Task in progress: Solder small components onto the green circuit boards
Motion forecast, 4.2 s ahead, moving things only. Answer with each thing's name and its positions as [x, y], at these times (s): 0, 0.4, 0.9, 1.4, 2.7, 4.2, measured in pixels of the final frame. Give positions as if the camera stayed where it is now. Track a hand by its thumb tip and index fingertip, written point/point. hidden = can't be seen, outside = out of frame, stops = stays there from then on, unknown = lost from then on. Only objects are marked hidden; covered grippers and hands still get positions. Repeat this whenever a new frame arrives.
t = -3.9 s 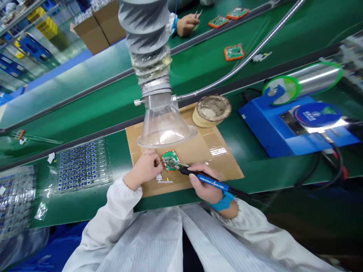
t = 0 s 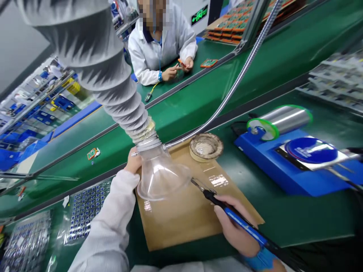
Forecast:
blue soldering iron: [230, 212] [209, 212] [188, 217] [185, 215] [206, 221] [209, 224]
green circuit board in orange case: hidden [168, 198] [170, 202] [170, 199] [172, 201] [169, 206]
small white plastic parts: hidden [151, 224] [80, 199] stops
left hand: [152, 147]/[149, 149] [159, 206]/[159, 206] [157, 210]/[161, 210] [171, 220]/[171, 223] [166, 200]/[166, 205] [164, 200]/[166, 207]
right hand: [215, 204]/[214, 198] [195, 207]/[195, 197] [178, 214]/[176, 201] [169, 217]/[172, 206] [191, 214]/[193, 213] [192, 217]/[194, 215]

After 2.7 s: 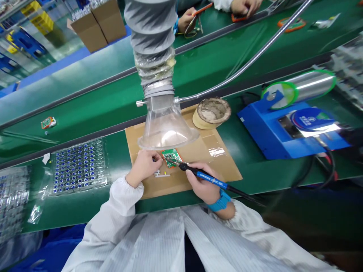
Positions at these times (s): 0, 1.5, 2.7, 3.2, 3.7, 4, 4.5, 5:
blue soldering iron: [201, 174] [202, 177] [208, 173] [204, 176] [206, 175] [206, 175] [187, 170] [187, 170]
green circuit board in orange case: [172, 157] [174, 157] [134, 130] [72, 117] stops
small blue component: hidden hidden hidden hidden [85, 185] [127, 166] [168, 167] [170, 169]
left hand: [160, 160]/[160, 164] [159, 160]/[160, 165] [130, 125]/[126, 129] [131, 171]/[125, 186] [89, 188]/[89, 190] [121, 170]/[120, 171] [169, 170]/[167, 171] [171, 171]/[170, 172]
right hand: [187, 169]/[188, 168] [187, 171]/[189, 170] [195, 168]/[196, 167] [192, 170]/[196, 171] [190, 170]/[196, 169] [191, 170]/[195, 167] [171, 170]/[176, 159] [172, 169]/[175, 161]

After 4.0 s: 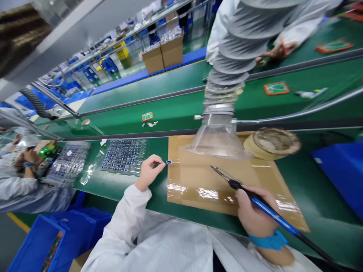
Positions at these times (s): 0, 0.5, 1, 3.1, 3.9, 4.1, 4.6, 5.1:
blue soldering iron: [255, 200] [231, 186] [232, 187] [258, 192] [230, 186] [230, 185] [266, 200] [254, 200]
green circuit board in orange case: [276, 88] [276, 88] [276, 88] [212, 121] [224, 168] [224, 167] [219, 169] [218, 170]
small blue component: [169, 162] [209, 178] [210, 180] [227, 179] [211, 180] [210, 179] hidden hidden
small white plastic parts: [311, 94] [311, 94] [311, 94] [197, 133] hidden hidden hidden hidden
left hand: [164, 163]/[161, 165] [209, 180]/[206, 182] [210, 183]/[208, 183] [187, 138]/[179, 142] [212, 185]/[210, 185] [209, 181]/[207, 184] [200, 174]/[200, 179] [200, 174]/[200, 179]
right hand: [236, 189]/[241, 188] [212, 181]/[219, 172] [213, 180]/[219, 173] [239, 179]/[239, 176] [214, 180]/[217, 175] [212, 177]/[216, 174] [244, 190]/[246, 189] [233, 189]/[236, 189]

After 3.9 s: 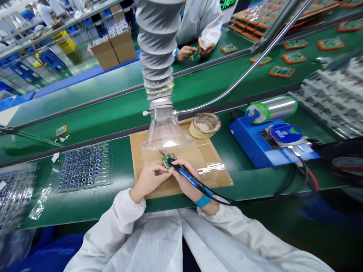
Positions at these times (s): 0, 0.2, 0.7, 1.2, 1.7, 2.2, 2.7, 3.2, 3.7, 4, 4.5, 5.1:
blue soldering iron: [183, 172] [183, 170] [207, 175] [200, 177] [200, 177] [200, 177] [207, 175] [206, 174] [204, 174] [205, 176] [204, 177] [188, 174]
green circuit board in orange case: [168, 160] [170, 157] [170, 155] [169, 154] [170, 155] [171, 155] [171, 155] [164, 153] [92, 115] stops
small blue component: hidden hidden hidden hidden hidden hidden hidden hidden hidden hidden [89, 177] [154, 173]
small white plastic parts: hidden hidden hidden hidden hidden hidden hidden [155, 164] [97, 122] stops
left hand: [171, 174]/[170, 175] [168, 171]/[167, 175] [162, 166]/[163, 171] [162, 166]/[162, 171] [161, 166]/[162, 172] [161, 166]/[162, 171] [161, 166]/[162, 171] [156, 159]/[155, 163] [129, 139]/[130, 138] [112, 165]/[113, 176] [91, 178]/[93, 180] [156, 167]/[153, 170]
right hand: [171, 169]/[173, 165] [169, 168]/[171, 164] [193, 171]/[194, 170] [186, 173]/[187, 172] [186, 173]/[187, 172] [186, 174]/[187, 173] [193, 171]/[194, 169] [194, 170]/[195, 169] [194, 171]/[195, 171] [193, 172]/[196, 172] [191, 173]/[194, 173] [177, 171]/[179, 167]

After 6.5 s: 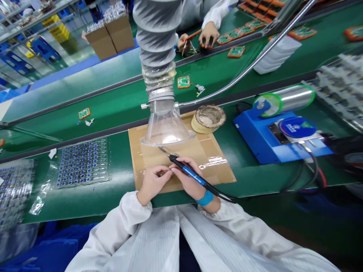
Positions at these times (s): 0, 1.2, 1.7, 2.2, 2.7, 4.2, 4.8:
blue soldering iron: [185, 168] [184, 170] [193, 166] [194, 166] [192, 171] [183, 171] [196, 171]
green circuit board in orange case: [184, 82] [184, 82] [184, 82] [177, 123] [171, 162] [169, 160] [172, 162]
small blue component: [171, 169] [171, 171] [180, 168] [180, 166] [175, 174] [167, 171] hidden
right hand: [173, 168]/[177, 162] [173, 169]/[175, 164] [183, 162]/[183, 158] [184, 161]/[184, 158] [179, 167]/[181, 164] [168, 170]/[174, 163] [181, 166]/[184, 161]

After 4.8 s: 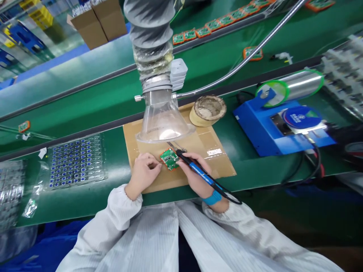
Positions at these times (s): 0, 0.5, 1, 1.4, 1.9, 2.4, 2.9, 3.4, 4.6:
blue soldering iron: [195, 167] [205, 175] [202, 175] [204, 176] [214, 170] [213, 166] [211, 167] [210, 169] [217, 162]
green circuit board in orange case: [170, 159] [170, 158] [170, 158] [170, 157] [170, 157] [167, 157] [77, 108] stops
left hand: [160, 164]/[160, 169] [161, 164]/[161, 169] [161, 164]/[161, 169] [161, 164]/[161, 170] [161, 164]/[160, 169] [157, 163]/[155, 166] [108, 127]/[107, 126] [82, 159]/[87, 160] [82, 167]/[85, 162]
right hand: [179, 162]/[182, 157] [189, 172]/[191, 170] [187, 172]/[189, 171] [188, 172]/[190, 171] [199, 164]/[200, 164] [201, 161]/[201, 160] [199, 162]/[200, 161] [195, 163]/[199, 162] [202, 159]/[205, 157]

